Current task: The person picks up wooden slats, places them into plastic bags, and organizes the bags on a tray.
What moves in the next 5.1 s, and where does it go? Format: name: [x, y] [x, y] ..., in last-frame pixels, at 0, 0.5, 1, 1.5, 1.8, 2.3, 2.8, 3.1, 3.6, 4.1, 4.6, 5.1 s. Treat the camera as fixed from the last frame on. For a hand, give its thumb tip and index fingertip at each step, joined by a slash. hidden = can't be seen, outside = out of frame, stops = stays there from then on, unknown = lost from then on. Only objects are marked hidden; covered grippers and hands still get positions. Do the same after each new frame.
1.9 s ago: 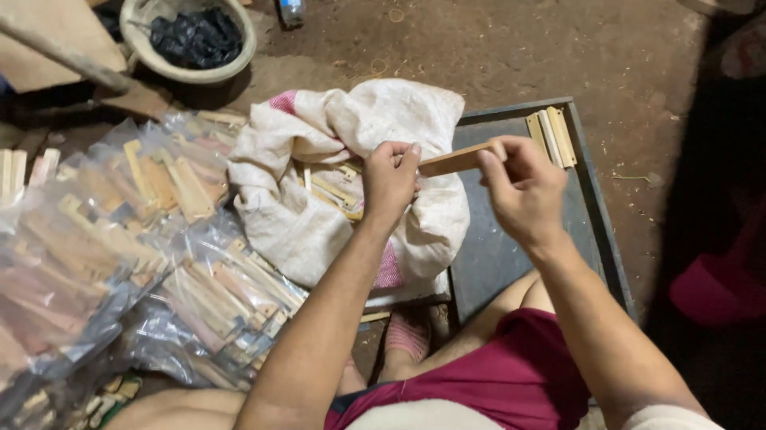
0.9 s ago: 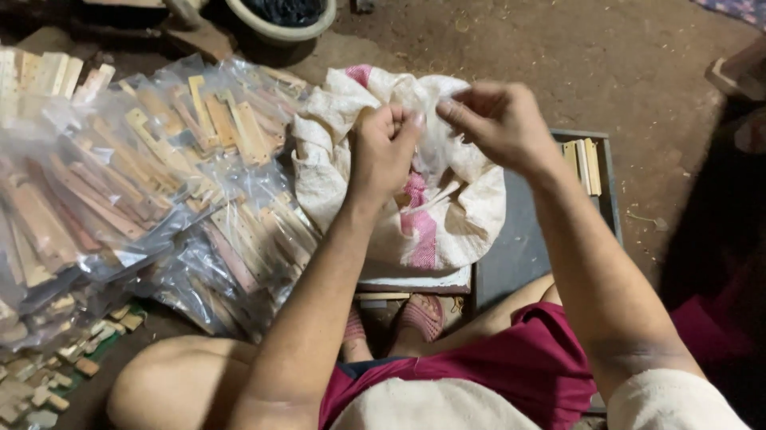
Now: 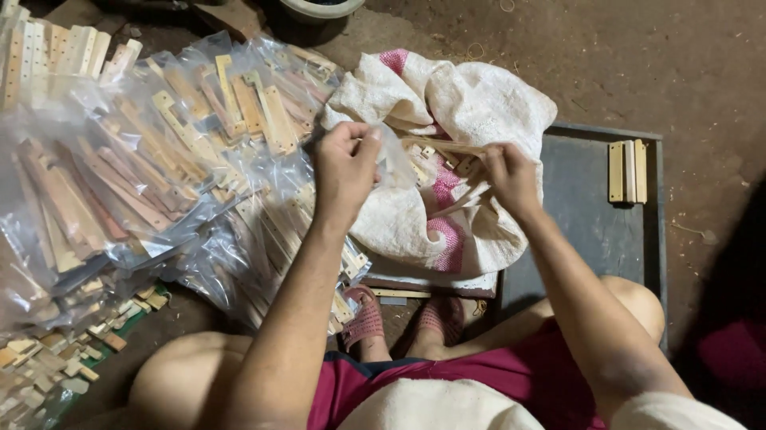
clear plastic bag: [390, 158] [412, 175] [421, 174] [413, 170] [402, 160] [379, 175] [392, 175] [376, 183] [387, 193] [378, 179] [390, 171] [396, 173]
long wooden slat with a row of holes: [445, 146] [481, 145] [427, 163] hidden hidden hidden hidden hidden hidden hidden hidden hidden
left hand: [374, 132]/[377, 135] [390, 153]/[402, 143] [414, 148]/[415, 151] [404, 151]/[407, 154] [378, 141]/[379, 138] [360, 155]/[362, 157] [372, 157]/[374, 160] [351, 161]/[353, 171] [379, 178]/[366, 171] [373, 189]/[363, 164] [375, 168]/[375, 166] [376, 159]/[373, 158]
right hand: [479, 150]/[475, 150] [578, 146]/[571, 138] [441, 157]/[453, 153] [420, 145]/[429, 142] [452, 124]/[433, 104] [416, 190]/[422, 185] [493, 157]/[494, 160] [429, 209]/[445, 198] [439, 213]/[446, 214] [392, 165]/[395, 154] [410, 163]/[392, 143] [495, 148]/[502, 137]

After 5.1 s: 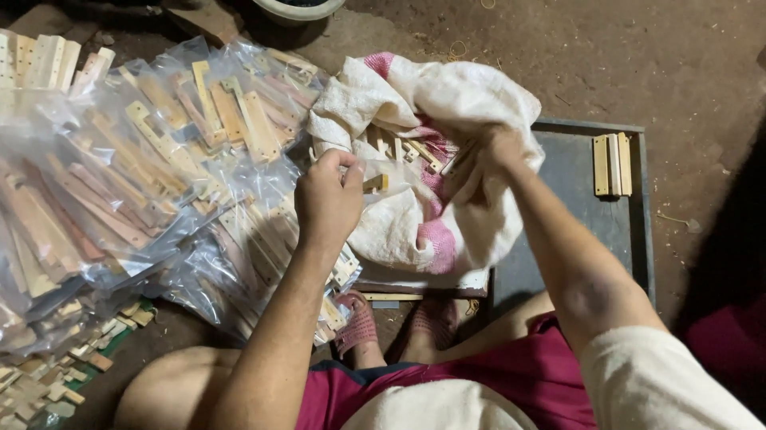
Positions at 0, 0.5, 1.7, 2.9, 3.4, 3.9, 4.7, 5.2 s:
clear plastic bag: [381, 183] [393, 177] [378, 204] [342, 154] [305, 86] [349, 153] [313, 247] outside
left hand: [360, 169]/[357, 169] [370, 168]/[367, 165] [369, 174]/[369, 176] [398, 185]/[366, 123] [352, 118]/[340, 108] [298, 74]/[322, 86] [229, 228]/[232, 218] [74, 188]/[35, 184]
right hand: [481, 149]/[488, 138] [443, 175]/[454, 168] [495, 189]/[490, 210] [345, 112]/[349, 102] [365, 176]/[371, 196] [366, 251]/[382, 237] [329, 324]/[348, 317] [42, 253]/[84, 215]

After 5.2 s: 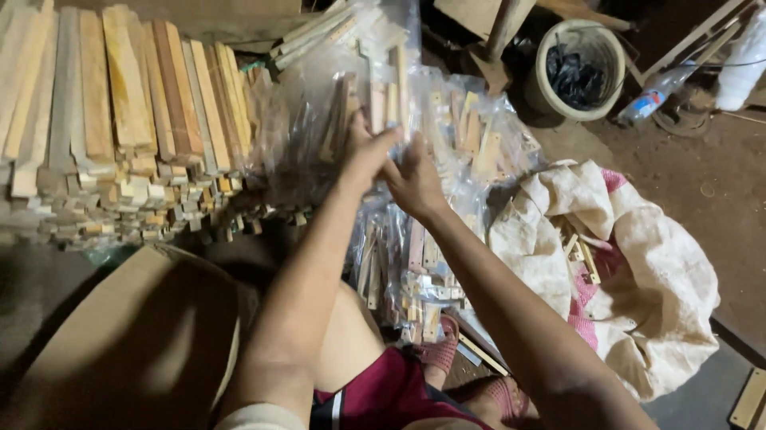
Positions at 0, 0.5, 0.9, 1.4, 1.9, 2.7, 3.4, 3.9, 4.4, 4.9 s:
clear plastic bag: [383, 74] [369, 127] stops
clear plastic bag: hidden hidden hidden hidden hidden hidden [517, 332] [555, 326] [626, 326] [718, 346]
white woven sack with pink stripe: [604, 272] [604, 272] [604, 272] [628, 255] [632, 250] [621, 256] [610, 256] stops
left hand: [401, 130]/[370, 111] [413, 157]/[408, 149] [557, 315]/[523, 323] [606, 231]/[561, 231] [614, 223]/[576, 226] [593, 254]/[574, 264] [514, 332]/[505, 333] [536, 325]/[525, 324] [642, 344]/[589, 305] [705, 338]/[698, 332]
right hand: [373, 157]/[399, 150] [437, 203]/[435, 199] [528, 315]/[527, 322] [543, 340]/[549, 336] [578, 323]/[582, 322] [545, 336]/[549, 352] [553, 351]/[533, 367] [615, 342]/[611, 335] [635, 348]/[636, 349] [754, 348]/[749, 385]

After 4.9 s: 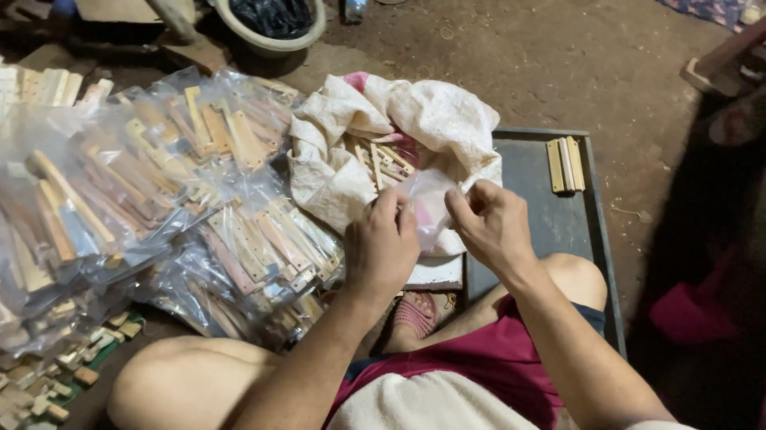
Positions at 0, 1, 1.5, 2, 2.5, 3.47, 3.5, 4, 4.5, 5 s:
clear plastic bag: [427, 209] [482, 138] [515, 154] [513, 151] [519, 162] [510, 153] [511, 154] [508, 161] [511, 170] [494, 166]
wide yellow wooden slat: hidden [580, 177] [577, 178] [610, 135] [520, 171] hidden hidden hidden hidden hidden
wide pale wooden slat: hidden hidden [587, 141] [587, 141] [587, 141] [561, 164] [561, 165] [621, 128] [574, 156] hidden
left hand: [410, 212]/[409, 209] [461, 116]/[460, 118] [499, 137]/[501, 137] [499, 135]/[496, 134] [519, 146]/[518, 148] [500, 132]/[502, 134] [501, 132]/[502, 133] [495, 144]/[494, 145] [502, 149]/[503, 151] [501, 153]/[503, 157]
right hand: [449, 191]/[465, 220] [576, 194]/[587, 195] [572, 199]/[583, 202] [639, 166]/[626, 173] [533, 166]/[540, 176] [559, 193]/[567, 197] [561, 192]/[567, 197] [671, 157]/[662, 159] [608, 166]/[606, 165] [495, 185]/[492, 188]

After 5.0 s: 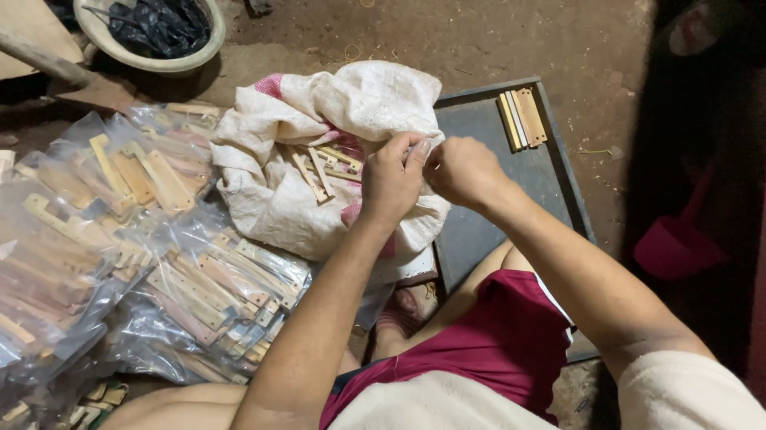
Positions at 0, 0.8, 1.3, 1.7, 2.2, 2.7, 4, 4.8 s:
clear plastic bag: [424, 155] [193, 175] [202, 202] [198, 185] [225, 203] [225, 213] [234, 190] [240, 221]
long thin wooden slat: hidden hidden hidden hidden hidden hidden [330, 152] [268, 199]
left hand: [424, 144]/[428, 146] [192, 121]/[198, 122] [210, 190]/[214, 185] [214, 181]/[219, 173] [234, 185]/[239, 182] [243, 192]/[249, 189] [241, 180]/[245, 177] [257, 190]/[262, 189]
right hand: [433, 171]/[431, 174] [263, 83]/[264, 84] [282, 119]/[299, 149] [333, 188]/[342, 180] [403, 59]/[411, 83] [249, 188]/[264, 192] [364, 129]/[363, 125] [273, 201]/[267, 187]

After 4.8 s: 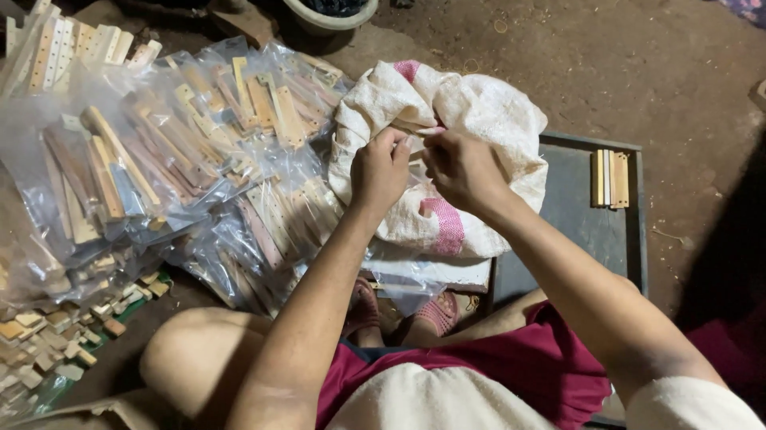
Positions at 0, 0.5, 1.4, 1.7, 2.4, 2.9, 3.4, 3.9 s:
clear plastic bag: [414, 161] [406, 168] [416, 52] [400, 68] [314, 202] [119, 146] [59, 156] [40, 161]
left hand: [409, 144]/[410, 146] [395, 148]/[398, 151] [397, 164]/[390, 158] [416, 144]/[401, 150] [293, 105]/[289, 103] [207, 157]/[220, 174] [76, 167]/[60, 165] [309, 116]/[325, 108]
right hand: [424, 158]/[420, 145] [422, 133]/[427, 126] [426, 85]/[424, 97] [395, 125]/[405, 99] [357, 253]/[360, 231] [222, 207]/[238, 171] [123, 233]/[124, 191] [336, 162]/[329, 117]

